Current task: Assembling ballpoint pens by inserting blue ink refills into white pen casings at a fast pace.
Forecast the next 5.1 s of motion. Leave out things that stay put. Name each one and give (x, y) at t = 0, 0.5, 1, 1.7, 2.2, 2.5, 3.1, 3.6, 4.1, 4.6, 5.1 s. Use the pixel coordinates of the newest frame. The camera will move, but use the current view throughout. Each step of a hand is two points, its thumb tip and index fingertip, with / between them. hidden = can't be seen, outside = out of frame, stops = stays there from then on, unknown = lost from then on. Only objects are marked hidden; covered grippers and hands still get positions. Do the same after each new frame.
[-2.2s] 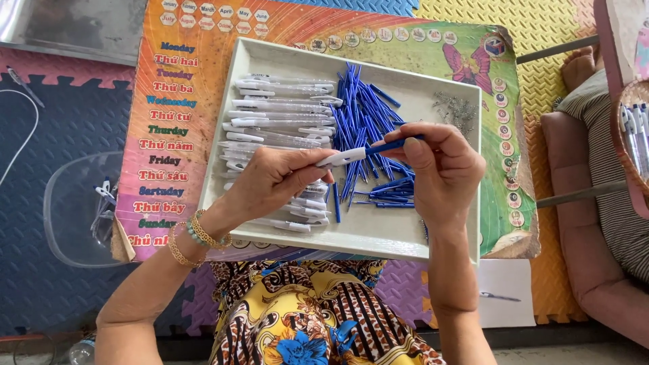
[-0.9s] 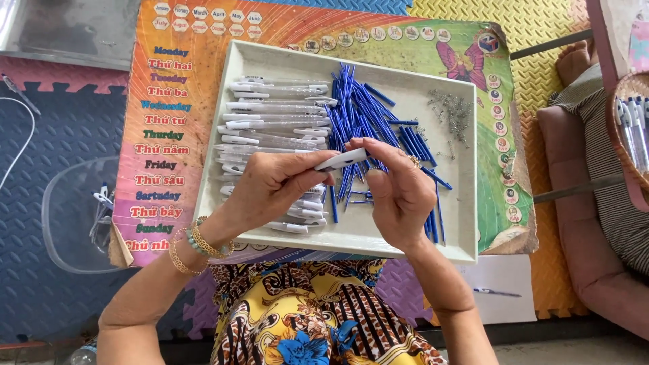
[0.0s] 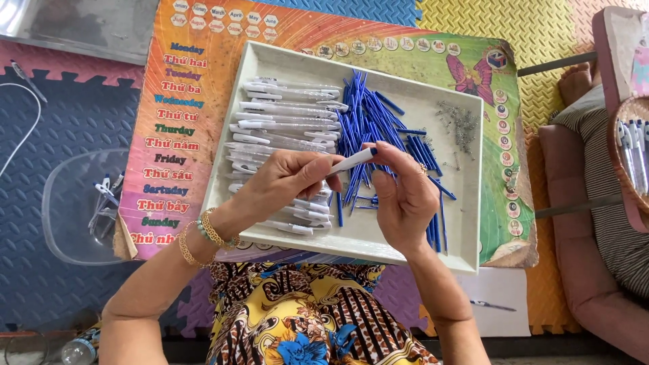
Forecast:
white pen casing: (337, 167) (330, 172) (31, 164) (104, 206) hidden hidden hidden hidden hidden hidden hidden
short blue pen plunger: (373, 151) (367, 157) (28, 138) hidden hidden hidden hidden hidden hidden hidden hidden
thin blue ink refill: hidden hidden hidden hidden (435, 146) (433, 153) (432, 157) (436, 163) (445, 168) (444, 166) (449, 130)
small metal spring: hidden hidden hidden hidden hidden hidden hidden (390, 163) (407, 168) (408, 165) (407, 129)
left hand: (325, 161)/(347, 166) (326, 169)/(343, 168) (42, 178)/(30, 158) (115, 212)/(100, 197) (298, 139)/(309, 137) (372, 176)/(373, 166) (378, 171)/(376, 168) (389, 168)/(389, 166) (293, 92)/(302, 84) (306, 99)/(303, 93) (316, 94)/(320, 82)
right hand: (382, 172)/(377, 146) (374, 172)/(372, 144) (379, 168)/(379, 159) (367, 176)/(368, 174) (420, 155)/(422, 148) (414, 161)/(419, 154) (413, 164)/(416, 158) (418, 164)/(425, 159) (422, 172)/(432, 164) (421, 171)/(434, 163) (421, 134)/(436, 126)

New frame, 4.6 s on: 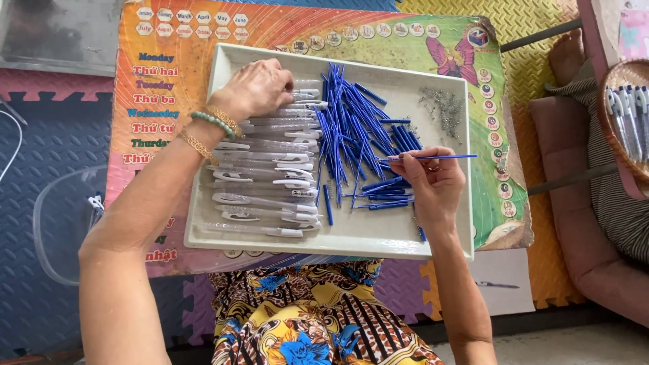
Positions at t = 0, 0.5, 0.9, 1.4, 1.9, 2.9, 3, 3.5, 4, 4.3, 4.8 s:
thin blue ink refill: (428, 157) (427, 120) (428, 102) (455, 98) (415, 106) hidden hidden hidden hidden hidden hidden
white pen casing: (286, 87) (290, 90) (325, 99) (339, 113) (334, 114) (332, 102) (334, 104) (335, 118) (333, 120) (333, 125) (338, 137)
short blue pen plunger: (371, 94) (371, 94) (371, 94) (371, 94) (371, 94) (396, 92) (400, 97) (386, 114) (415, 103) (406, 106) (397, 118)
small metal spring: (391, 158) (385, 122) (380, 103) (392, 105) hidden hidden hidden hidden hidden hidden hidden
left hand: (287, 99)/(284, 92) (296, 93)/(299, 80) (328, 107)/(335, 94) (347, 118)/(353, 106) (342, 119)/(346, 106) (337, 107)/(348, 88) (343, 110)/(354, 93) (350, 125)/(357, 106) (352, 130)/(360, 112) (350, 133)/(361, 105) (349, 146)/(368, 113)
right hand: (405, 163)/(417, 155) (400, 127)/(414, 117) (396, 106)/(414, 98) (424, 101)/(437, 93) (379, 113)/(386, 105) (390, 104)/(393, 85) (395, 105)/(397, 94) (396, 107)/(396, 92) (437, 97)/(433, 89) (429, 101)/(426, 94) (403, 113)/(402, 110)

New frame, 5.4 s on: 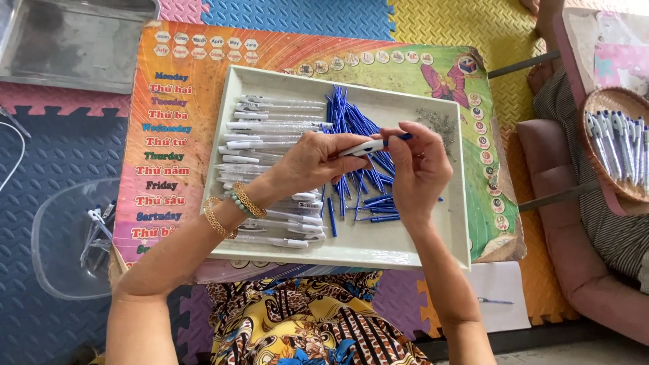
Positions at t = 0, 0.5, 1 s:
white pen casing: (347, 153) (357, 150) (30, 144)
short blue pen plunger: (398, 139) (395, 139) (10, 95)
left hand: (359, 162)/(375, 137) (354, 149)/(370, 141) (42, 142)/(19, 101)
right hand: (395, 138)/(400, 126) (434, 148)/(424, 118) (439, 196)/(526, 184)

